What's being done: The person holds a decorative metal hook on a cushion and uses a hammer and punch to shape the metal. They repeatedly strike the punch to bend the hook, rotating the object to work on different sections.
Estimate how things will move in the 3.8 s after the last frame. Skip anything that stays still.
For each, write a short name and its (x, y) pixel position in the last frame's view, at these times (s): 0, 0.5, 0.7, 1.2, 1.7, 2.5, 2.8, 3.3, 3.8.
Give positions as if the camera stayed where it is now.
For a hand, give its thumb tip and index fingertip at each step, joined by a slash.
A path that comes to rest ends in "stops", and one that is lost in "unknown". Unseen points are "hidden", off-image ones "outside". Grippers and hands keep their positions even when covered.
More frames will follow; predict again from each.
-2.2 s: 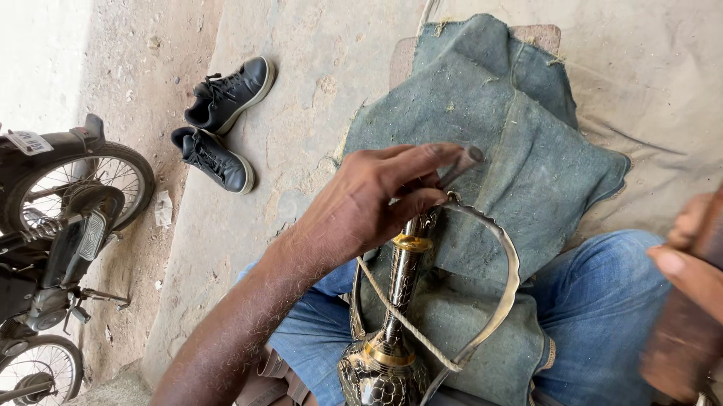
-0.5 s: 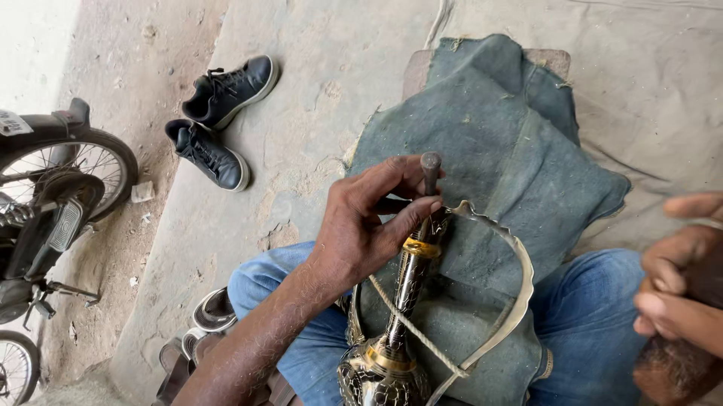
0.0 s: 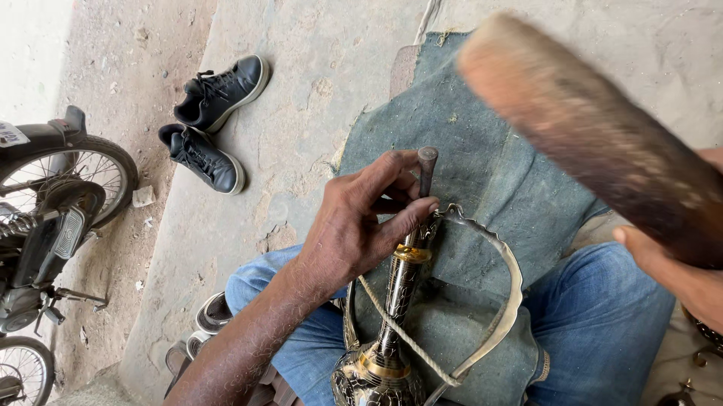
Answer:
metal punch: (427, 171) (459, 183) (475, 186) (474, 182) (483, 183) (456, 190) (466, 187) (410, 196) hidden
wooden mallet stick: (593, 141) (587, 199) (610, 194) (668, 356) (690, 302) (667, 173) (587, 217) (709, 258) (529, 253)
left hand: (430, 209)/(423, 164) (452, 213)/(462, 168) (459, 218)/(476, 175) (458, 211)/(472, 171) (462, 211)/(487, 165) (448, 218)/(454, 179) (461, 213)/(470, 171) (428, 215)/(415, 183) (420, 237)/(389, 204)
right hand: (613, 240)/(639, 234) (618, 267)/(634, 243) (620, 278)/(635, 267) (624, 294)/(641, 282) (615, 289)/(636, 290) (625, 297)/(650, 299) (623, 289)/(651, 290) (651, 279)/(679, 266) (681, 296)/(669, 246)

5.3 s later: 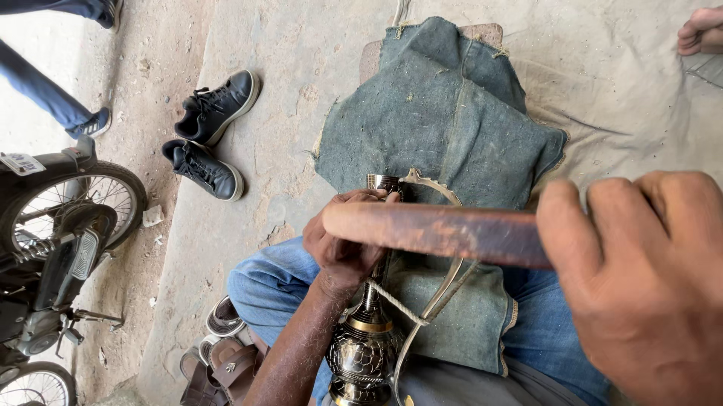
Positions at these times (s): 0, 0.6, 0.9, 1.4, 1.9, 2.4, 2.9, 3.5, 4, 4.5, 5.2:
metal punch: hidden (407, 140) (427, 140) (423, 142) (419, 137) (416, 136) (408, 134) (402, 137) (423, 184) (430, 174) (421, 173)
wooden mallet stick: (463, 233) (644, 202) (597, 115) (635, 113) (619, 95) (547, 123) (594, 95) (566, 137) (645, 255) (531, 193) (521, 153)
left hand: (383, 216)/(361, 197) (413, 169)/(407, 132) (421, 171)/(430, 119) (420, 169)/(423, 126) (419, 170)/(421, 127) (415, 169)/(417, 126) (412, 167)/(411, 119) (407, 164)/(407, 122) (412, 206)/(426, 168) (414, 203)/(429, 162) (411, 203)/(422, 161)
right hand: (567, 233)/(564, 177) (584, 233)/(611, 175) (589, 214)/(607, 193) (603, 206)/(608, 202) (600, 196)/(599, 170) (614, 189)/(597, 132) (604, 173)/(589, 141) (624, 173)/(633, 166) (602, 250)/(613, 235) (574, 243)/(573, 206) (557, 234)/(553, 191)

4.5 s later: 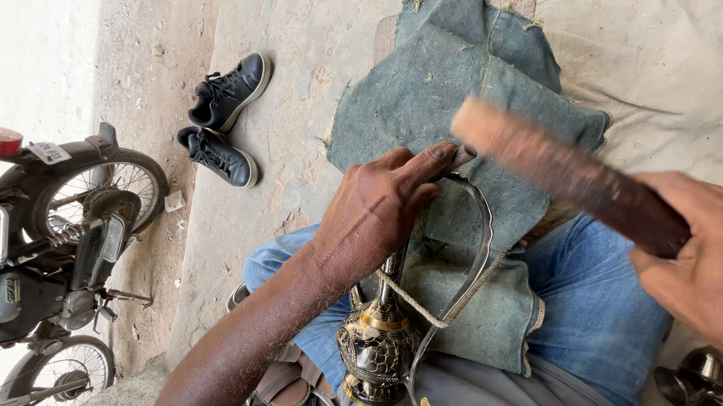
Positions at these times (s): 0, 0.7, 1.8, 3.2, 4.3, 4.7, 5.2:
metal punch: (456, 159) (446, 159) (435, 157) (393, 156) (478, 175) (459, 167) (413, 143)
wooden mallet stick: (571, 177) (561, 133) (644, 91) (653, 106) (682, 230) outside outside
left hand: (438, 191)/(456, 145) (435, 192)/(448, 144) (426, 189)/(436, 143) (385, 187)/(378, 161) (448, 196)/(497, 156) (437, 187)/(471, 148) (412, 181)/(405, 130)
right hand: (620, 233)/(621, 192) (602, 224)/(598, 176) (600, 205)/(589, 152) (697, 194)/(716, 153) (620, 318)/(641, 286) (705, 283)/outside (682, 151)/(700, 114)

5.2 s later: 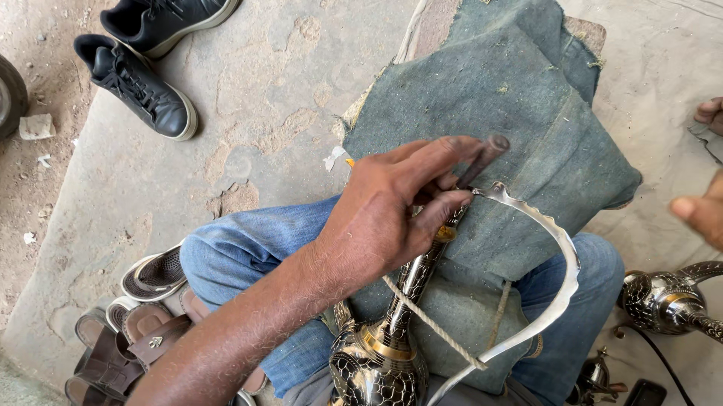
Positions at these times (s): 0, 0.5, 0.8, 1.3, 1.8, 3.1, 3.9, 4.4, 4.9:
metal punch: (481, 161) (424, 162) (431, 162) (465, 161) (539, 208) (544, 223) (540, 227) (553, 192) (551, 212)
wooden mallet stick: (695, 180) outside (601, 128) (711, 93) (696, 273) (638, 305) (640, 323) outside (690, 318)
left hand: (466, 202)/(477, 144) (451, 192)/(429, 149) (453, 192)/(428, 150) (465, 199)/(458, 150) (520, 205)/(552, 191) (527, 191)/(570, 206) (520, 214)/(573, 213) (505, 211)/(584, 172) (507, 212)/(585, 197)
right hand: (640, 209)/(652, 180) (667, 177)/(685, 117) (687, 189)/(713, 122) (677, 189)/(720, 130) (600, 334)/(638, 306) (609, 357)/(642, 334) (613, 380)/(644, 361) (624, 372)/(660, 352) (602, 374)/(640, 355)

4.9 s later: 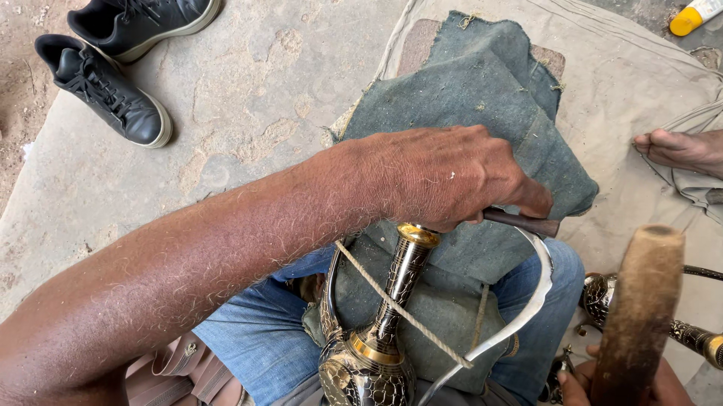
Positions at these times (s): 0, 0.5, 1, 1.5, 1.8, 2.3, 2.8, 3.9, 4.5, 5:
metal punch: (521, 221) (520, 221) (517, 221) (509, 194) (488, 172) (432, 151) (422, 165) (511, 183) (517, 224) (510, 180)
wooden mallet stick: (638, 316) (667, 314) (667, 309) (691, 274) (633, 197) (609, 163) (583, 127) outside (649, 308) outside
left hand: (482, 221)/(550, 207) (471, 224)/(538, 209) (495, 208)/(546, 204) (488, 204)/(522, 172) (466, 200)/(492, 146) (443, 190)/(429, 139) (439, 193)/(414, 153) (481, 207)/(525, 166) (490, 215)/(545, 207) (479, 205)/(522, 160)
right hand: (567, 372)/(598, 352) (581, 375)/(611, 357) (578, 366)/(603, 346) (609, 336)/(633, 333) (621, 262)/(644, 250) (615, 195)/(640, 175) (621, 165)/(649, 135) (616, 348)/(646, 339) (601, 361)/(644, 341) (597, 364)/(627, 351)

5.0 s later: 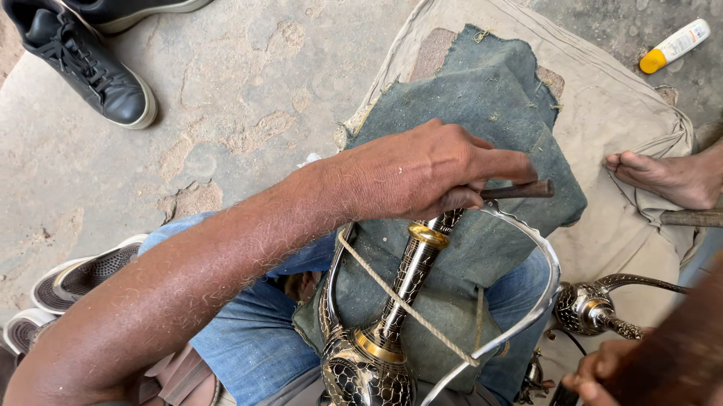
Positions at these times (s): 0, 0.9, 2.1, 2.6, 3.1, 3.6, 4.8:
metal punch: (516, 191) (468, 161) hidden hidden (310, 195) (303, 225) (417, 260)
wooden mallet stick: (683, 344) (584, 152) (484, 236) (500, 211) (534, 286) hidden hidden
engraved metal ewer with curved handle: (400, 297) (400, 297) (400, 297) (400, 297) (400, 297) (394, 306) (452, 333)
left hand: (485, 213)/(527, 174) (461, 196)/(473, 141) (412, 219)/(404, 203) (441, 215)/(429, 202) (339, 217)/(329, 204) (329, 247)/(326, 209) (421, 272)/(435, 250)
right hand: (565, 368)/(592, 357) (615, 224)/(626, 180) (591, 279)/(573, 194) (607, 278)/(633, 196) (512, 335)/(543, 297) (404, 381)/(402, 361) (458, 250)/(461, 246)

